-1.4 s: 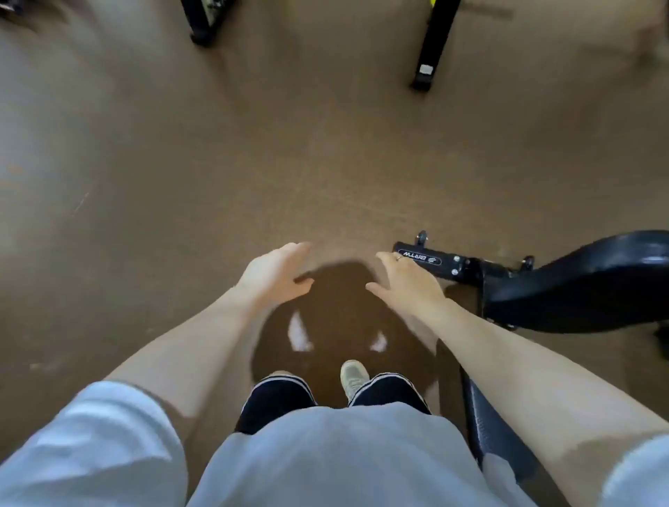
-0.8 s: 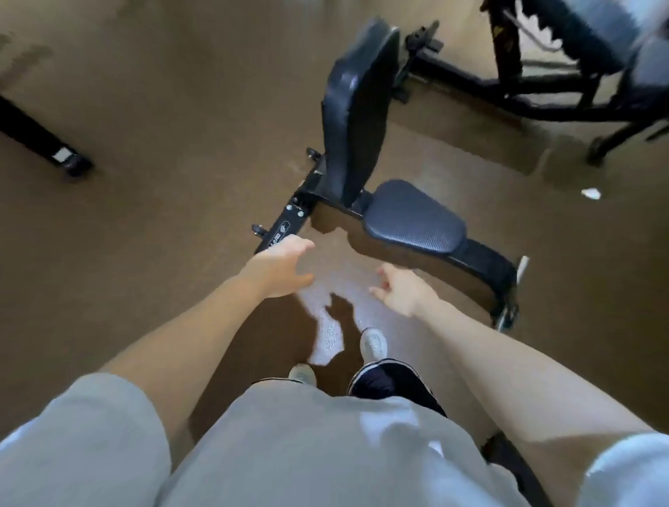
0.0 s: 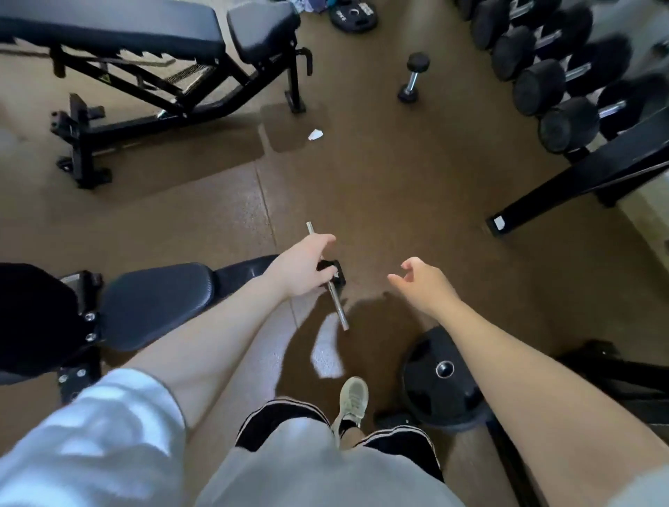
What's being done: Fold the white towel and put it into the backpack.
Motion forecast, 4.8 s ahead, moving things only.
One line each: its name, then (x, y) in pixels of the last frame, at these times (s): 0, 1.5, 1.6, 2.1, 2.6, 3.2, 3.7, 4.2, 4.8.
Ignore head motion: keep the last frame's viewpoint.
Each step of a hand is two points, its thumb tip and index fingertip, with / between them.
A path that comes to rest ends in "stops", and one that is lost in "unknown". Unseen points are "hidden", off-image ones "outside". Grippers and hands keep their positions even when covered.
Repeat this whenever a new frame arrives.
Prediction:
left hand: (335, 265)/(334, 234) outside outside outside outside outside outside outside outside
right hand: (390, 271)/(402, 263) outside outside outside outside outside outside outside outside

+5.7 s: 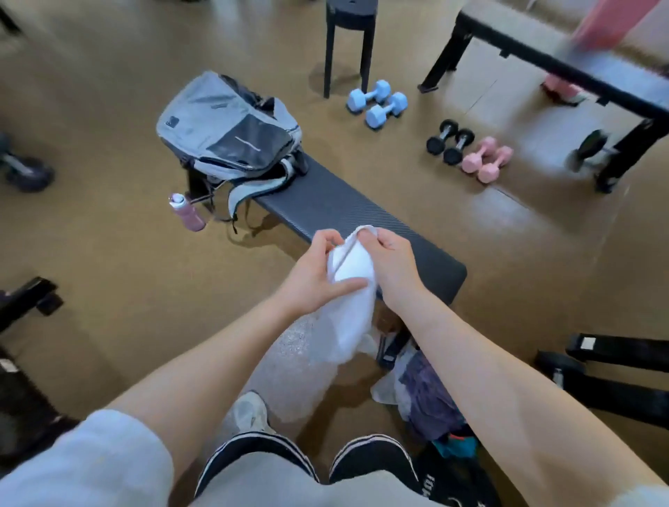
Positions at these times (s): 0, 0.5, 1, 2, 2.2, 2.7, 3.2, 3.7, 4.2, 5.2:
white towel: (347, 298) (262, 221) (313, 180) (322, 228) (347, 237) (349, 247) (353, 237) (353, 221) (348, 218) (280, 168)
left hand: (360, 277)/(343, 246) (226, 187)/(218, 182) (252, 125)/(250, 127) (307, 139)/(307, 142) (328, 170)/(324, 173) (323, 186)/(320, 181) (318, 159)/(317, 159) (309, 152)/(314, 156) (318, 171)/(314, 177) (238, 115)/(236, 117)
right hand: (361, 238)/(359, 252) (291, 151)/(288, 161) (375, 144)/(366, 145) (399, 237)/(397, 247) (418, 245)/(412, 243) (382, 221)/(387, 215) (320, 188)/(328, 183) (312, 161)/(312, 160) (351, 151)/(348, 148) (298, 98)/(287, 98)

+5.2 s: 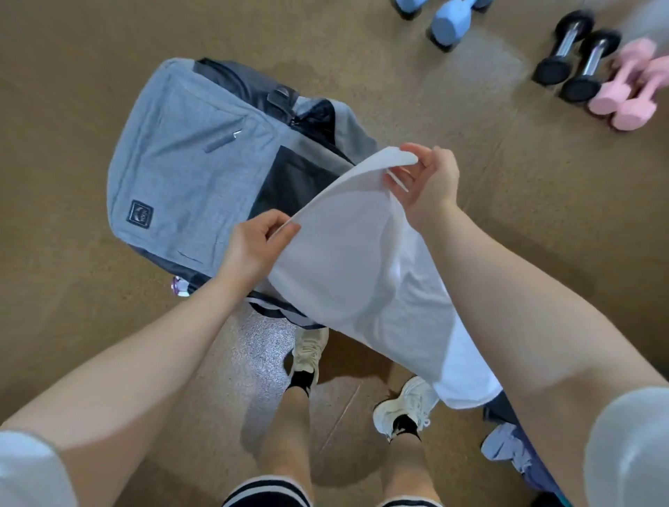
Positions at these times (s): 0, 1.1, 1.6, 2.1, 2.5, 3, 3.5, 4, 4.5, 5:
white towel: (376, 272) (474, 316) (465, 323) (473, 315) (473, 314) (472, 315) (467, 320) (472, 338) (481, 380) (483, 343)
left hand: (296, 222)/(295, 230) (532, 372)/(531, 379) (466, 264)/(473, 254) (475, 228)/(466, 221) (432, 302)/(430, 288) (393, 334)/(394, 332) (375, 340)/(375, 332) (391, 351)/(389, 354) (409, 382)/(410, 359) (462, 280)/(449, 284)
right hand: (424, 146)/(399, 149) (555, 313)/(557, 303) (545, 315)/(542, 313) (571, 303)/(567, 302) (525, 362)/(523, 360) (492, 395)/(495, 404) (480, 402)/(474, 395) (493, 430)/(502, 427) (516, 464)/(516, 443) (552, 368)/(546, 376)

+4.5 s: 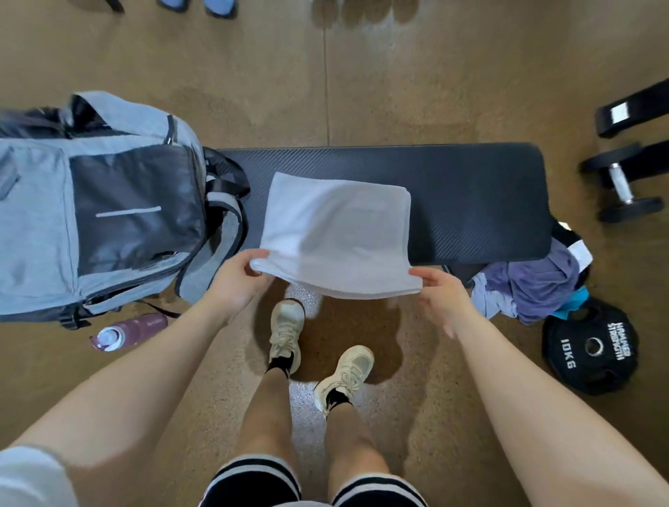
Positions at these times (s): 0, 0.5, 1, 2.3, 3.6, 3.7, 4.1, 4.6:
white towel: (337, 236) (341, 218) (340, 222) (357, 225) (321, 217) (305, 215) (321, 218) (315, 224)
left hand: (273, 274)/(270, 258) (283, 171)/(281, 182) (325, 215)/(326, 195) (400, 222)/(405, 202) (291, 199)/(285, 209) (277, 196)/(272, 199) (335, 233)/(328, 213) (317, 267)/(305, 231)
right hand: (408, 285)/(404, 270) (412, 197)/(407, 206) (325, 217)/(334, 191) (421, 204)/(422, 196) (318, 242)/(326, 200) (296, 237)/(310, 195) (360, 211)/(356, 177) (334, 240)/(312, 200)

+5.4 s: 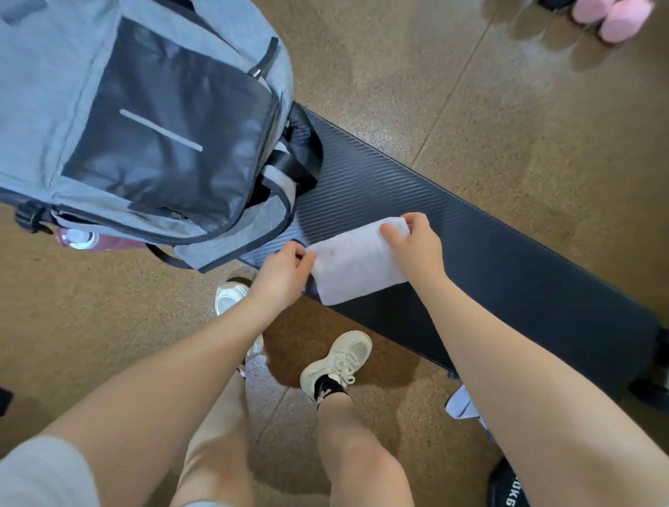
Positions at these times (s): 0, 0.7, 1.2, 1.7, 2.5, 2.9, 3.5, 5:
white towel: (359, 260) (382, 265) (382, 265) (382, 265) (382, 265) (382, 265) (370, 260) (194, 70)
gray and black backpack: (141, 120) (139, 105) (163, 127) (195, 145) (199, 144) (162, 133) (162, 133) (135, 126)
left hand: (315, 249)/(314, 253) (210, 207)/(182, 152) outside outside (52, 84)/outside (100, 141)/(119, 108) (278, 270)/(287, 256) (127, 93)/(103, 61)
right hand: (384, 223)/(399, 216) (189, 111)/(202, 110) outside outside (39, 61)/(14, 25) (263, 120)/(256, 127) (337, 265)/(326, 225) outside/(145, 7)

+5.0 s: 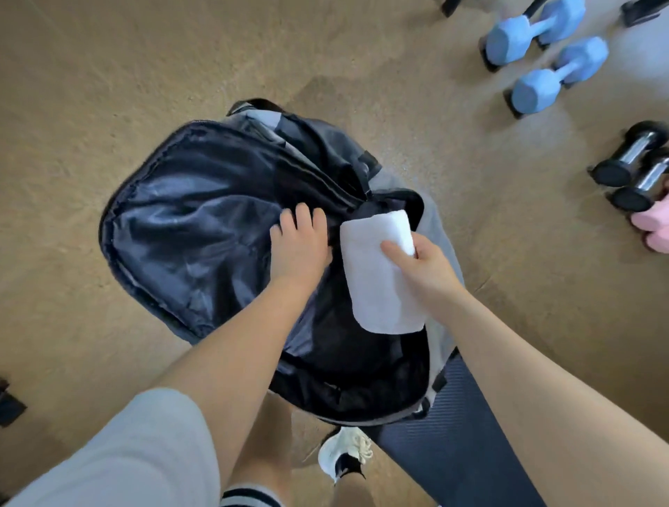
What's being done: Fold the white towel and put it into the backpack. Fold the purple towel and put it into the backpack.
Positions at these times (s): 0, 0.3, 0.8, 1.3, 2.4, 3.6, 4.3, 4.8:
white towel: (380, 273) (370, 274) (330, 247) hidden hidden hidden hidden hidden
gray and black backpack: (287, 261) (293, 256) (291, 254) (305, 270) outside stops
left hand: (318, 273)/(307, 241) (304, 222)/(304, 213) (298, 209)/(306, 195) (314, 238)/(314, 214) outside outside outside outside
right hand: (380, 240)/(385, 253) (371, 239)/(378, 259) (341, 269)/(376, 265) (355, 288)/(349, 270) outside outside outside outside

